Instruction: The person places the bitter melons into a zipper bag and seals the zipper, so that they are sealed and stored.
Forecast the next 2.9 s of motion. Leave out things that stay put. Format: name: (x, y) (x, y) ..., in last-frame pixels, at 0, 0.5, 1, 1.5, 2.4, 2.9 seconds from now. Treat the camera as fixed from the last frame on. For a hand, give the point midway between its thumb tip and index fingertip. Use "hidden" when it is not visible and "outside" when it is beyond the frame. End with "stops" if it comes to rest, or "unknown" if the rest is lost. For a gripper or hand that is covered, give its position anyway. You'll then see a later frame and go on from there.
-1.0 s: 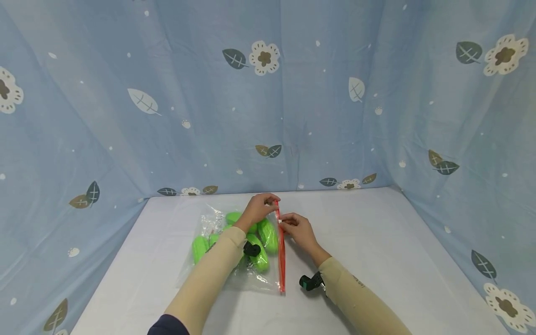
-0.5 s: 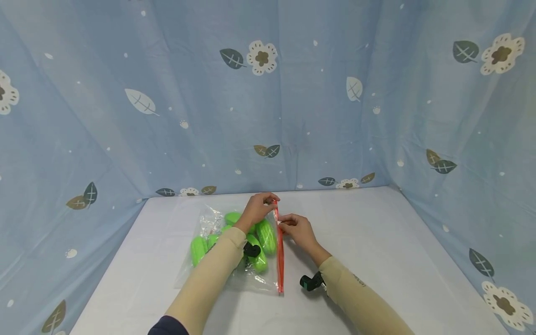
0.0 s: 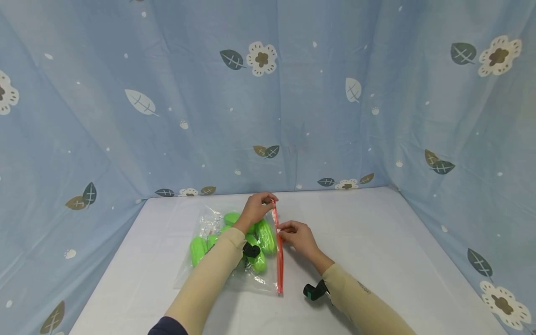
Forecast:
right hand: (277, 233) (276, 243) (277, 247) (277, 254) (282, 278) (284, 289)

